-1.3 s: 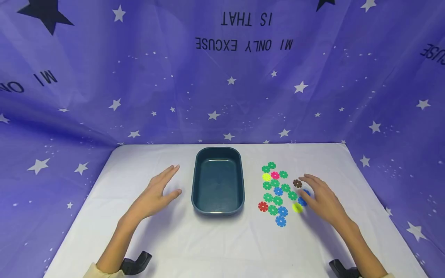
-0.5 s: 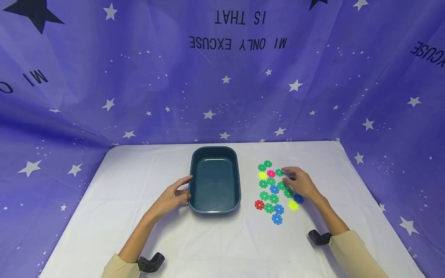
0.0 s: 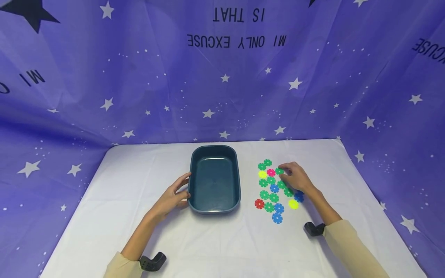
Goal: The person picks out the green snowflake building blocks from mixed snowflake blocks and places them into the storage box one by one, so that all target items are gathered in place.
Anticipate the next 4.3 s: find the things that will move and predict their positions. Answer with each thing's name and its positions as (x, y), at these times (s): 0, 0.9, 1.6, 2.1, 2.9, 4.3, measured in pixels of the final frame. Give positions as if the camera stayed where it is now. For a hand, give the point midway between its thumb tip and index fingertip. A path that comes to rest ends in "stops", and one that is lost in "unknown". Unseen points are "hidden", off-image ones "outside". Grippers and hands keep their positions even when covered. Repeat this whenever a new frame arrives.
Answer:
green snowflake block: (280, 171) (273, 167) (221, 179) (205, 193) (201, 200) (202, 200)
right hand: (280, 172) (274, 167) (221, 176) (204, 190) (201, 198) (268, 160)

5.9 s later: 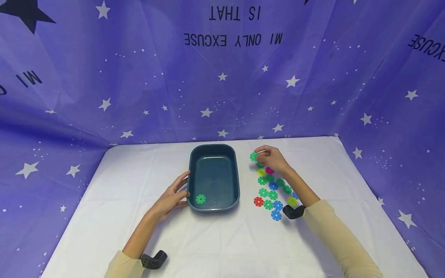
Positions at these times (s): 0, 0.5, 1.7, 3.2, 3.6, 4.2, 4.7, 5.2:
green snowflake block: (254, 157) (226, 166) (202, 186) stops
green snowflake block: (261, 164) (261, 164) (261, 164) (261, 164) (261, 164) (261, 164) (243, 158) (219, 165)
right hand: (255, 155) (227, 165) (203, 185) (251, 155) (259, 162) (259, 163) (243, 158) (219, 164)

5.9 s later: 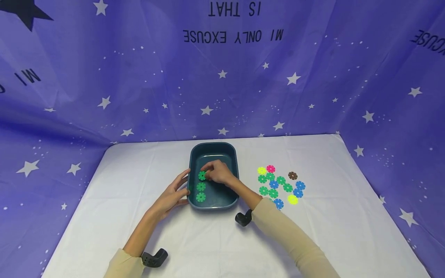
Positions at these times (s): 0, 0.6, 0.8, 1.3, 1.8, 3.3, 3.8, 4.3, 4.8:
green snowflake block: (270, 177) (270, 177) (270, 177) (270, 177) (270, 177) (270, 176) (271, 175) (261, 169) (224, 162)
right hand: (203, 174) (201, 175) (202, 175) (215, 166) (261, 164) (270, 176) (270, 176) (259, 167) (223, 160)

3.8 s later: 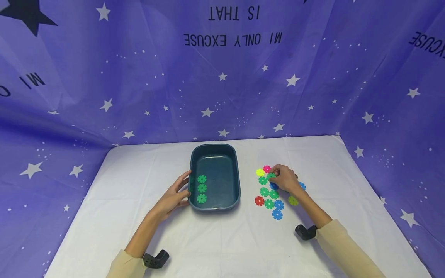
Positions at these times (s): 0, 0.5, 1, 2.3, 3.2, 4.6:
green snowflake block: (271, 176) (261, 170) (224, 163) (203, 168) stops
right hand: (270, 177) (259, 168) (224, 161) (204, 167) (206, 158) (265, 180)

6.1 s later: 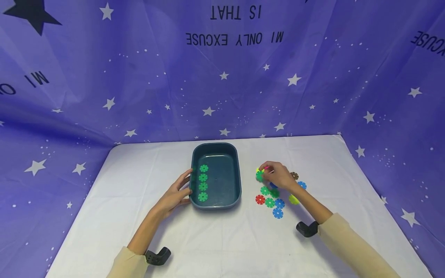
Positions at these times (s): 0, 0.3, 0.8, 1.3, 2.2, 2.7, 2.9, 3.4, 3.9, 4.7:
green snowflake block: (260, 176) (254, 164) (231, 150) (211, 151) (205, 160) stops
right hand: (261, 173) (254, 162) (231, 148) (211, 149) (206, 161) (205, 161) (205, 160) (213, 150) (252, 152) (283, 177)

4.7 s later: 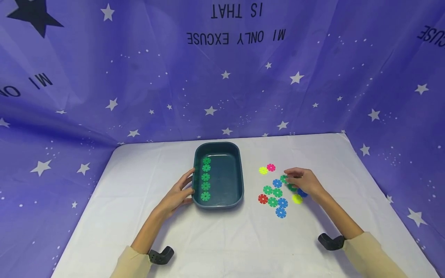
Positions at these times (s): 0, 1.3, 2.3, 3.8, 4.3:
green snowflake block: (284, 179) (276, 176) (217, 183) (215, 195) (215, 195)
right hand: (285, 177) (278, 175) (218, 181) (216, 191) (224, 185)

